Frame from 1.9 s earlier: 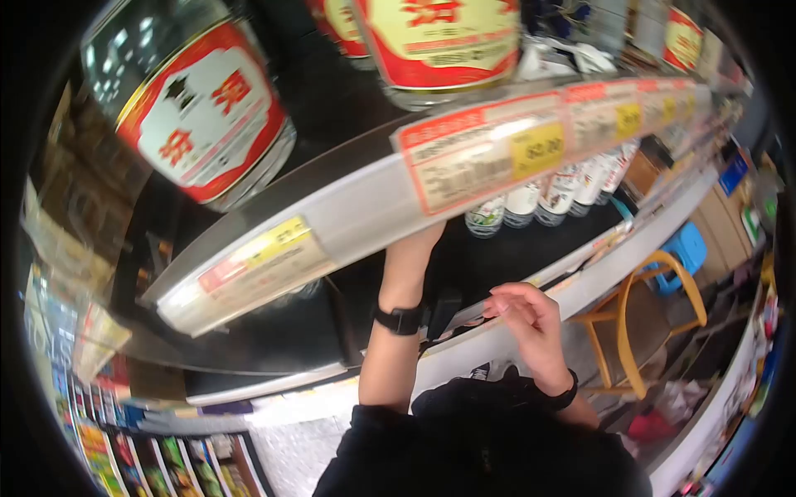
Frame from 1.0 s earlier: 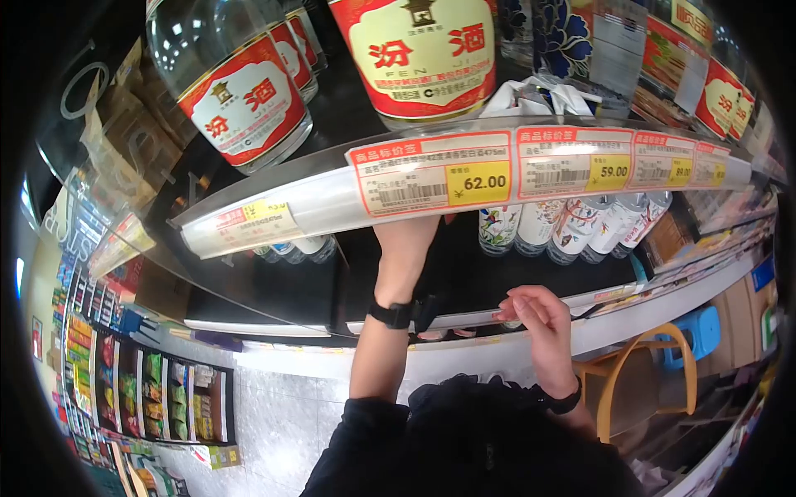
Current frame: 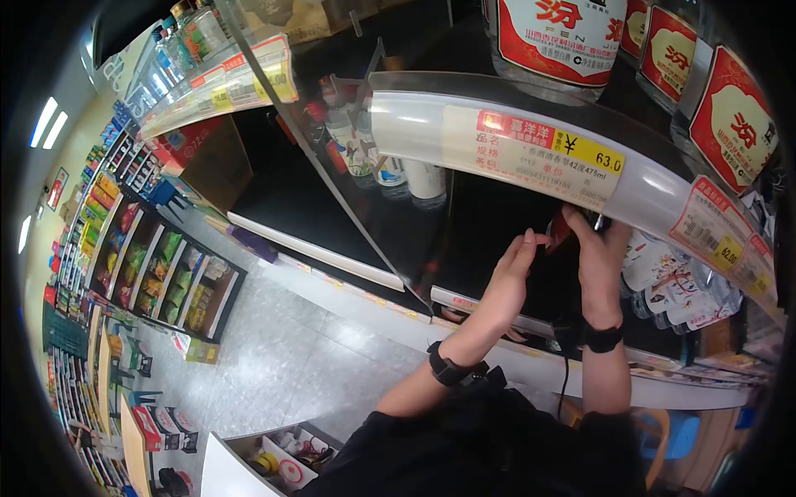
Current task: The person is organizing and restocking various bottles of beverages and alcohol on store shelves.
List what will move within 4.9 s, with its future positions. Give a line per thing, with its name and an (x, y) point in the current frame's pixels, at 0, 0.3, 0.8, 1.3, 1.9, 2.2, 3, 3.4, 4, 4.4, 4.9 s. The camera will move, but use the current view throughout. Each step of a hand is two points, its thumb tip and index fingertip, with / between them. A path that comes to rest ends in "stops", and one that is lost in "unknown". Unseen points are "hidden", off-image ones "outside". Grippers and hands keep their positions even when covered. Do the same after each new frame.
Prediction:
flat dark liquor bottle with red label: (572, 229) (591, 265) (562, 325) (464, 459) (253, 325) (216, 219) (256, 181) (249, 172) (262, 174) (271, 163) (281, 149)
left hand: (526, 232)/(545, 237) (540, 236)/(535, 234) (531, 268)/(528, 250) (465, 399)/(477, 349) (273, 294)/(286, 260) (236, 229)/(242, 196) (264, 213)/(276, 182) (233, 196)/(263, 186) (256, 159)/(292, 163) (268, 150)/(301, 150) (260, 162)/(286, 157)
right hand: (565, 215)/(574, 199) (579, 271)/(616, 247) (553, 361)/(616, 338) (440, 486)/outside (254, 357)/(237, 342) (216, 234)/(210, 211) (245, 171)/(256, 157) (239, 207)/(266, 180) (245, 195)/(288, 172) (260, 188)/(302, 161) (265, 191)/(297, 171)

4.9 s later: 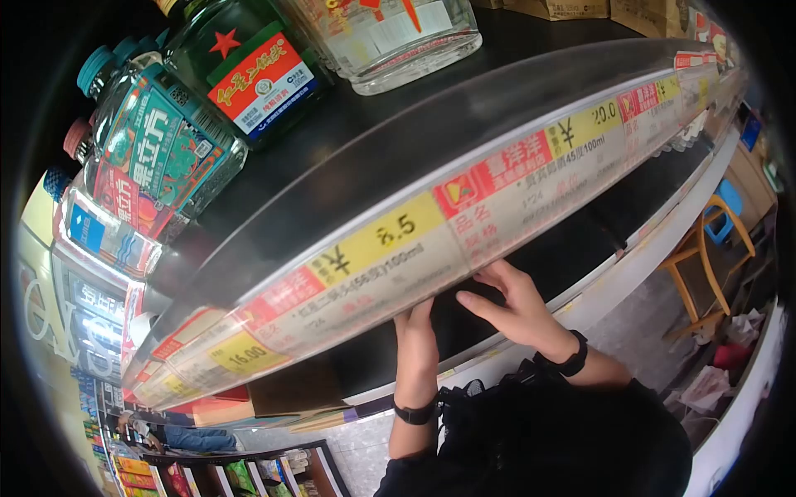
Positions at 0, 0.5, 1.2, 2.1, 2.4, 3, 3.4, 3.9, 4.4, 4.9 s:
flat dark liquor bottle with red label: (426, 239) (417, 215) stops
left hand: (418, 276)/(415, 256) (527, 317)/(539, 314) (710, 303)/(706, 300) (691, 140)/(686, 141) (681, 124)/(674, 120) (661, 79)/(654, 75) (663, 81)/(655, 77) (651, 86)/(643, 80) (637, 108)/(628, 101) (669, 136)/(639, 132)
right hand: (461, 302)/(467, 251) (552, 333)/(551, 317) (723, 315)/(721, 308) (699, 179)/(698, 170) (698, 166)/(697, 155) (705, 159)/(703, 152) (704, 159)/(702, 155) (700, 151)/(698, 144) (671, 144)/(658, 101) (641, 133)/(633, 130)

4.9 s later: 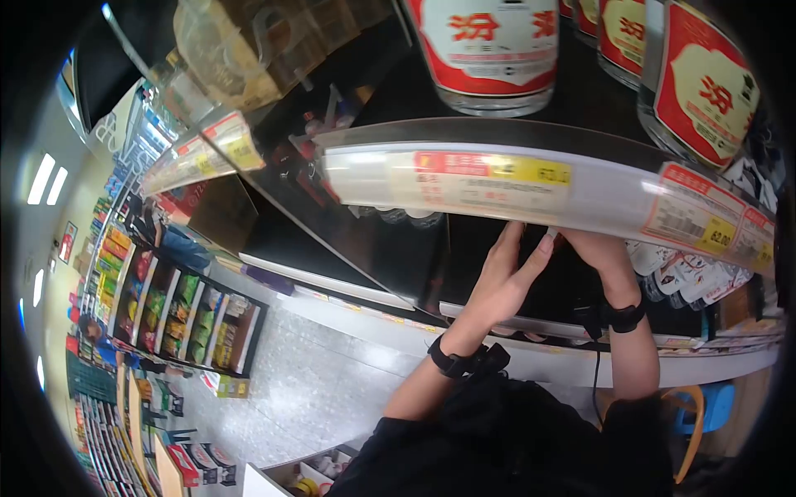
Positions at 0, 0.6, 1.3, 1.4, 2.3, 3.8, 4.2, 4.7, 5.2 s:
red wine bottle with red and white label: hidden hidden (549, 462) (521, 488) (278, 279) hidden hidden hidden (280, 181)
left hand: (545, 241)/(536, 217) (514, 259)/(520, 249) (473, 407)/(485, 364) (450, 427)/(462, 384) (214, 266)/(238, 238) (227, 204)/(266, 205) (238, 189)/(275, 188) (246, 193)/(275, 193) (268, 259)/(281, 272)
right hand: (550, 223)/(552, 215) (562, 258)/(592, 243) (479, 494)/(583, 442) outside/(558, 471) (244, 286)/(259, 246) (246, 241)/(274, 207) (256, 232)/(283, 200) (253, 230)/(281, 201) (292, 291)/(306, 280)

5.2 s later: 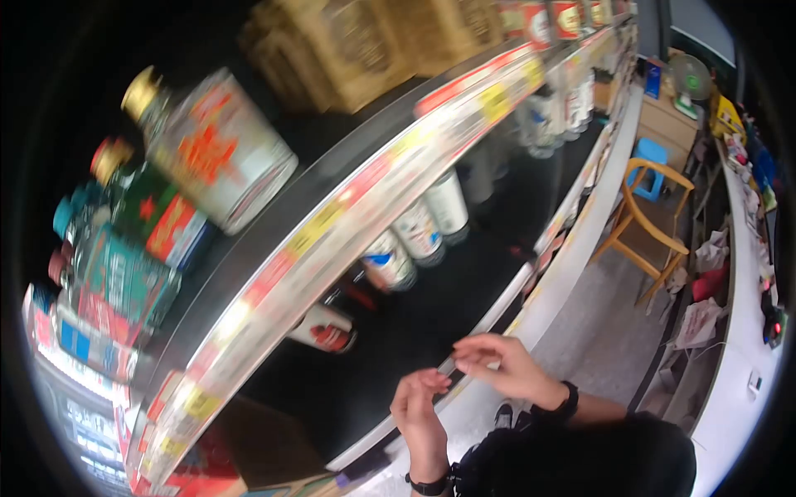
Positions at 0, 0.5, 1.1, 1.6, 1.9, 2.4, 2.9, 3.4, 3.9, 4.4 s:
white liquor bottle with blue cap: hidden hidden hidden hidden hidden hidden hidden hidden (535, 153) (578, 151)
left hand: (411, 381)/(433, 376) (612, 266)/(613, 268) (614, 168)/(604, 167) (540, 108)/(529, 106) (492, 115)/(479, 111) (483, 103)/(469, 99) (498, 116)/(484, 112) (524, 136)/(508, 132) (520, 171)/(514, 178) (535, 185)/(525, 185)
right hand: (463, 371)/(457, 352) (632, 279)/(625, 270) (650, 205)/(646, 200) (579, 145)/(572, 139) (572, 146)/(564, 144) (571, 139)/(562, 136) (563, 142)/(555, 139) (555, 151)/(541, 129) (528, 156)/(516, 144) (554, 186)/(546, 153)

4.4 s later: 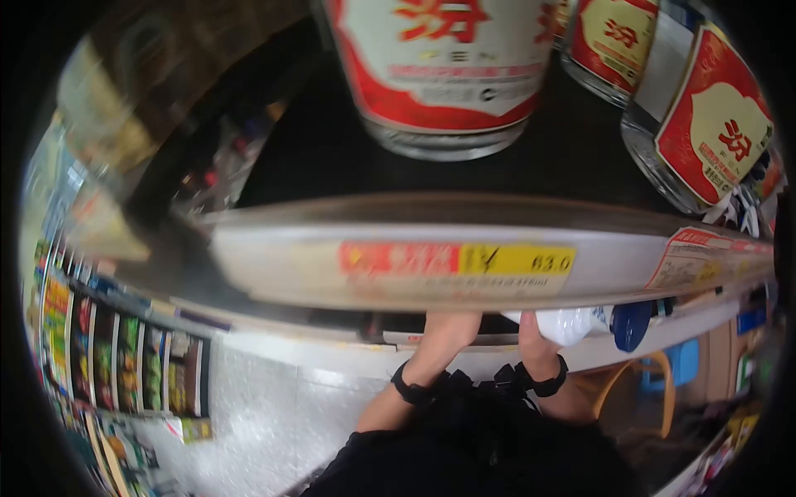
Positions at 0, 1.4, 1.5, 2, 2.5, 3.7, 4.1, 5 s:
white liquor bottle with blue cap: (572, 323) (217, 431) (186, 395) (142, 301) (144, 269) (173, 261) (175, 255) (178, 241)
left hand: (472, 295)/(474, 281) (194, 371)/(227, 370) (171, 346)/(197, 340) (131, 315)/(152, 287) (141, 290)/(165, 273) unknown
right hand: (502, 316)/(529, 282) (191, 431)/(218, 428) (170, 395)/(180, 380) (137, 304)/(142, 274) (139, 281)/(143, 248) (161, 281)/(189, 249) (169, 274)/(192, 240) (187, 327)/(194, 318)

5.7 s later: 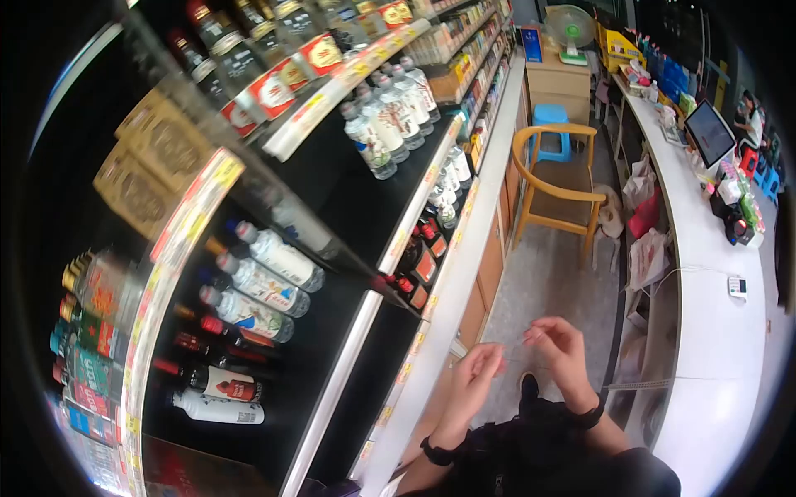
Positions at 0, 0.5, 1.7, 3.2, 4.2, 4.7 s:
clear bottle with pink cap and blue-illustrated label: (368, 144) (368, 144) hidden (387, 160) (349, 305) (282, 285)
left hand: (504, 352)/(508, 350) (526, 277)/(527, 279) (356, 141)/(348, 154) (387, 181)/(359, 178) (338, 356)/(328, 330) (275, 321)/(279, 305)
right hand: (536, 332)/(533, 325) (545, 257)/(541, 254) (385, 152)/(377, 137) (391, 185)/(390, 152) (373, 344)/(329, 293) (286, 309)/(281, 269)

